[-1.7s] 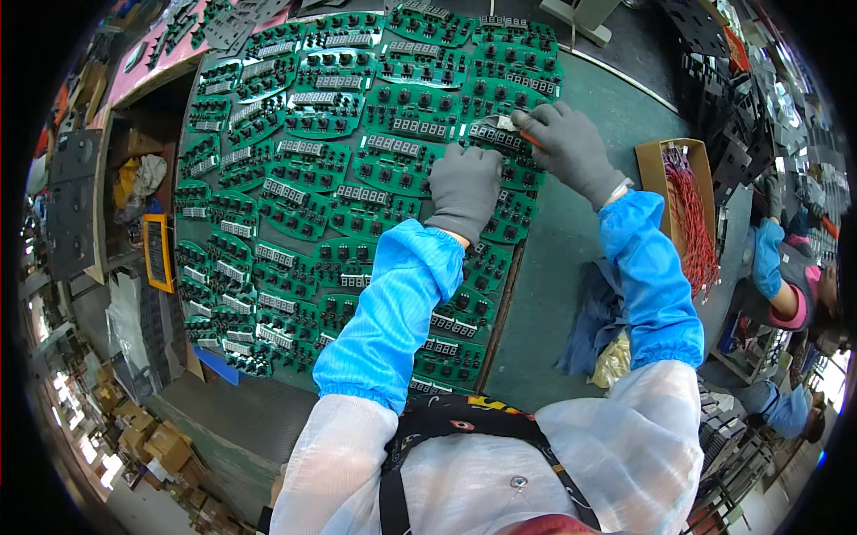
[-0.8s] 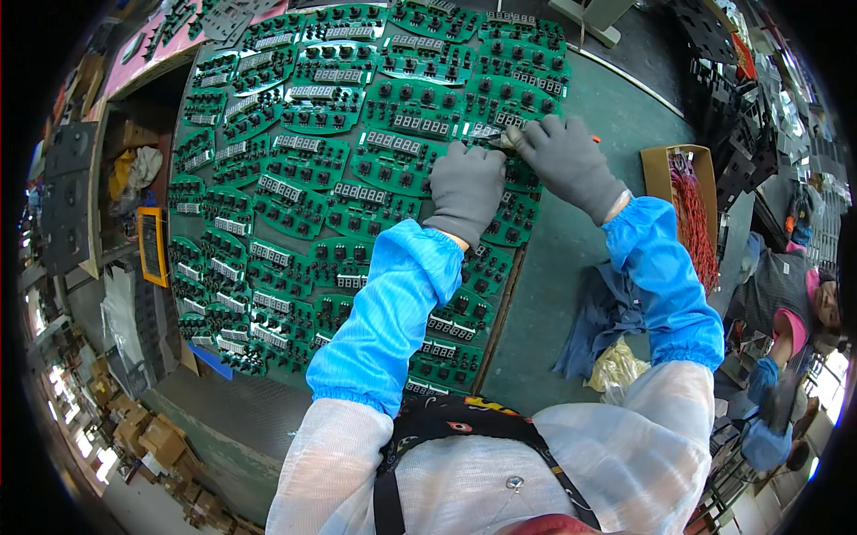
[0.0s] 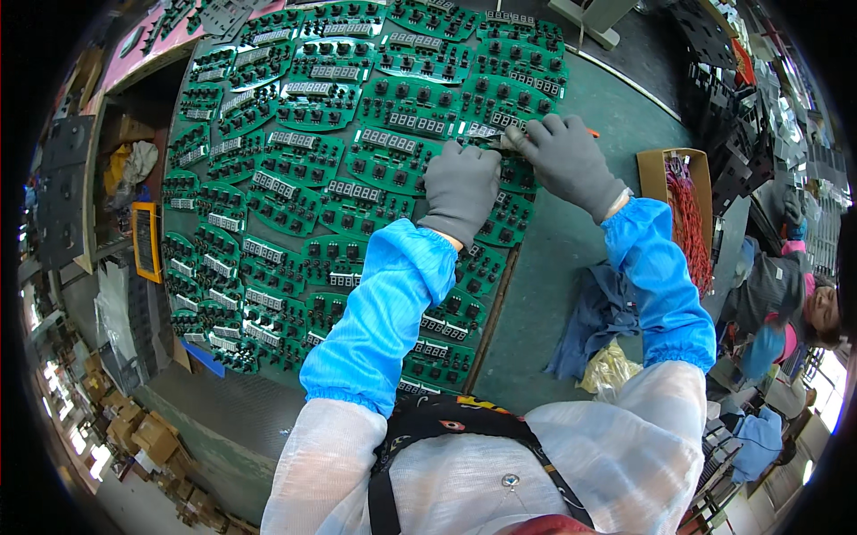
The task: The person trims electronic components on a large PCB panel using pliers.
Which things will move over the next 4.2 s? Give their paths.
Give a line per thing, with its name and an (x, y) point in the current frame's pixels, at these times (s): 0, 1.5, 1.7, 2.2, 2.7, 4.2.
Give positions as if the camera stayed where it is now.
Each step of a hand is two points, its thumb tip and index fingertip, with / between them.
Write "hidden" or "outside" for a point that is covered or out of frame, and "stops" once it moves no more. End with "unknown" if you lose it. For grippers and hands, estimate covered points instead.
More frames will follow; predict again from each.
orange-handled pliers: (509, 142) (541, 55) (564, 143) (572, 149) (562, 139) (557, 121)
left hand: (493, 166)/(491, 160) (489, 165)/(487, 154) (495, 146)/(477, 107) (507, 122)/(508, 98) (504, 104)/(501, 93) (515, 71)/(512, 56)
right hand: (538, 158)/(510, 130) (551, 74)/(541, 29) (565, 159)/(560, 109) (578, 163)/(576, 132) (575, 149)/(558, 121) (566, 139)/(559, 104)

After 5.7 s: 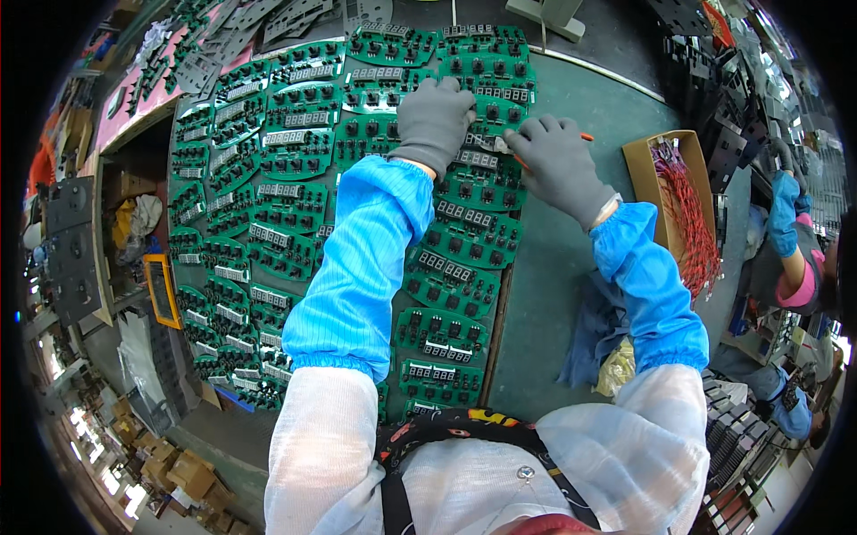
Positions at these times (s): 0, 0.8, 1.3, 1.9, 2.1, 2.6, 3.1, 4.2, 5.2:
orange-handled pliers: (514, 154) (528, 116) (549, 100) (542, 106) (549, 103) (549, 106) (517, 154) (527, 101) (520, 100)
left hand: (470, 115)/(469, 104) (506, 61)/(503, 52) (479, 98)/(486, 73) (475, 89)/(487, 78) (474, 91)/(487, 80) (475, 89)/(488, 78) (478, 91)/(490, 81) (471, 95)/(475, 74) (469, 95)/(474, 76)
right hand: (533, 163)/(511, 134) (541, 125)/(528, 86) (561, 102)/(538, 80) (557, 117)/(531, 92) (560, 110)/(536, 83) (563, 116)/(540, 91) (534, 160)/(507, 131) (546, 109)/(516, 87) (541, 106)/(516, 85)

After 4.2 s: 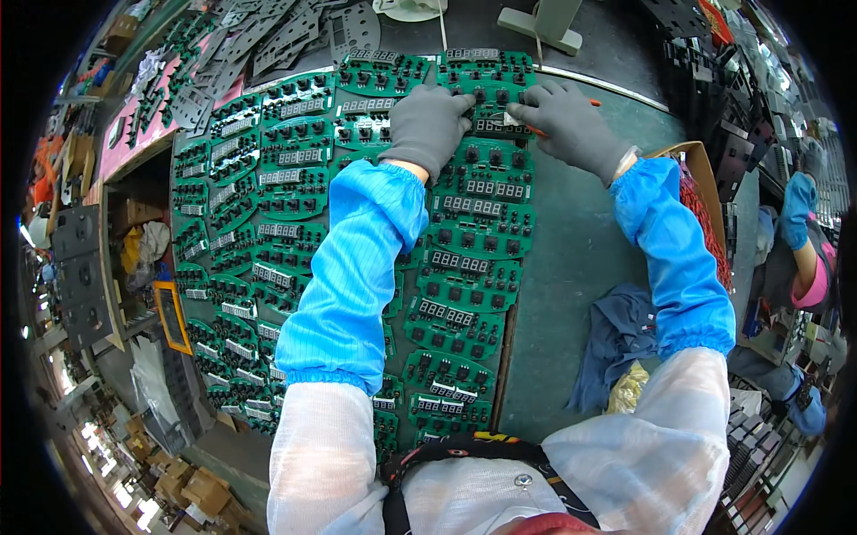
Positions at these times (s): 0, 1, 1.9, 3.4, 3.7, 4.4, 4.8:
orange-handled pliers: (525, 126) (518, 125) (564, 94) (523, 69) (522, 68) (527, 69) (520, 40)
left hand: (466, 123)/(469, 100) (465, 123)/(468, 102) (455, 46)/(454, 42) (474, 81)/(464, 78) stops
right hand: (545, 132)/(512, 112) (539, 130)/(511, 109) (559, 93)/(554, 79) (540, 93)/(537, 54) (543, 91)/(538, 63) (554, 93)/(540, 51) (539, 82)/(521, 45)

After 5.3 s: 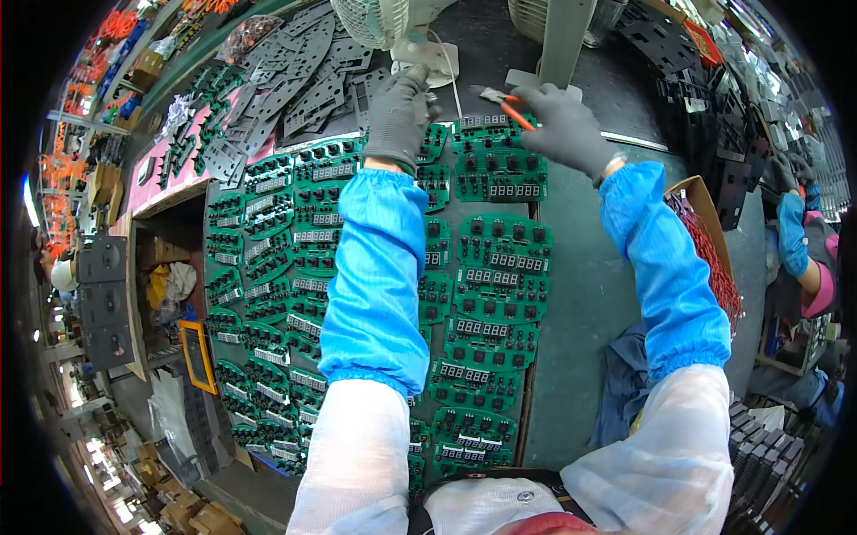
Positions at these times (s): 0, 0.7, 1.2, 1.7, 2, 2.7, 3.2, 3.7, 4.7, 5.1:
orange-handled pliers: (510, 108) (513, 115) (516, 118) (509, 118) (513, 117) (518, 112) (516, 125) (510, 134) (482, 127) (444, 112)
left hand: (434, 68)/(438, 73) (474, 142)/(468, 144) (476, 142)/(469, 142) (476, 142)/(470, 144) (476, 140)/(469, 143) (478, 140)/(471, 143) (477, 141)/(470, 145) (477, 143)/(470, 146) (331, 102)/(336, 94) (401, 135)/(389, 122)
right hand: (531, 138)/(518, 95) (541, 131)/(513, 102) (541, 137)/(518, 103) (536, 132)/(512, 105) (535, 133)/(515, 103) (546, 119)/(515, 100) (537, 139)/(512, 114) (535, 148)/(505, 119) (507, 151)/(482, 111) (461, 127)/(447, 99)

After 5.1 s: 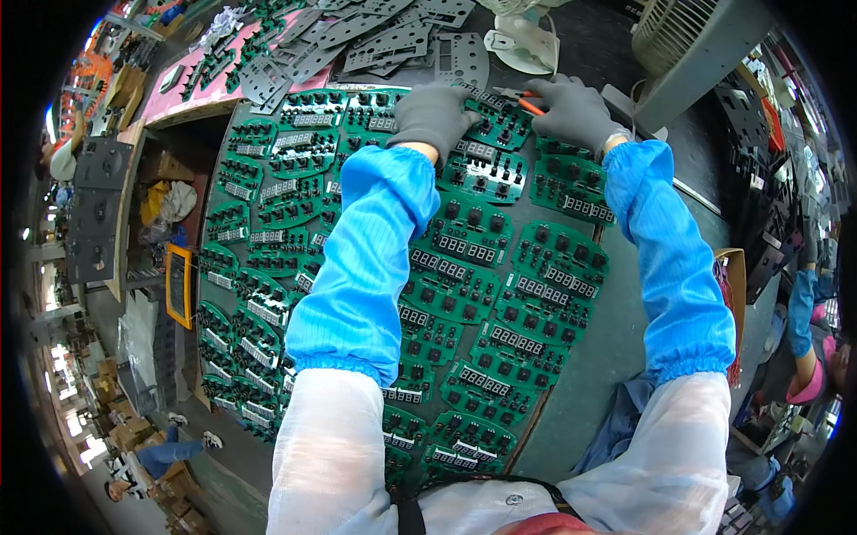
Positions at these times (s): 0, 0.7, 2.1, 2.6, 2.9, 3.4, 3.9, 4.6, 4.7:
orange-handled pliers: (526, 102) (533, 112) (510, 92) (511, 87) (511, 81) (519, 103) (514, 82) (592, 129) (605, 138)
left hand: (476, 110)/(464, 92) (478, 115)/(469, 114) (479, 118)/(468, 113) (479, 117)/(468, 114) (478, 118)/(467, 120) (478, 117)/(469, 116) (479, 116)/(468, 115) (483, 116)/(473, 110) (481, 117)/(472, 109)
right hand: (541, 123)/(532, 89) (546, 129)/(530, 100) (516, 105)/(512, 88) (522, 102)/(514, 74) (535, 95)/(509, 70) (534, 119)/(508, 89) (541, 89)/(507, 60) (604, 151)/(591, 113) (611, 165)/(601, 124)

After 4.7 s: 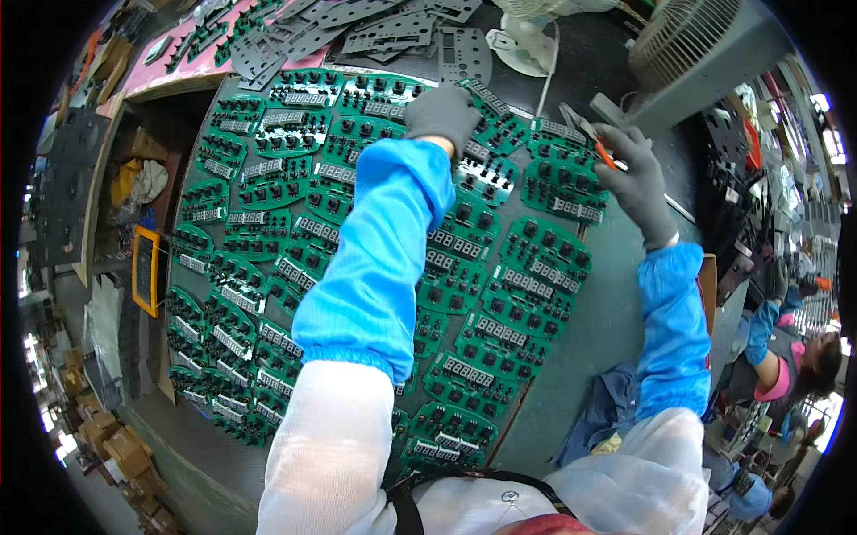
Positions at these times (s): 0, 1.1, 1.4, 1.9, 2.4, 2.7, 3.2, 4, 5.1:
orange-handled pliers: (597, 143) (476, 483) (450, 462) (453, 470) (325, 519) (244, 504) (176, 432) (168, 395) (265, 290)
crumpled clear plastic film: hidden (280, 485) (262, 521) outside (278, 513) (238, 505) (180, 466) (127, 371) (185, 284)
left hand: (474, 112)/(465, 103) (239, 474)/(251, 468) (229, 520)/(223, 499) outside/(288, 528) (249, 509)/(252, 489) (218, 502)/(229, 485) (181, 481)/(177, 456) (123, 375)/(125, 355) (181, 269)/(192, 285)
right hand: (600, 169)/(595, 130) (470, 500)/(483, 467) (455, 479)/(459, 451) (455, 485)/(452, 459) (328, 533)/(316, 509) (248, 516)/(241, 495) (178, 446)/(180, 433) (157, 389)/(167, 378) (250, 292)/(275, 293)

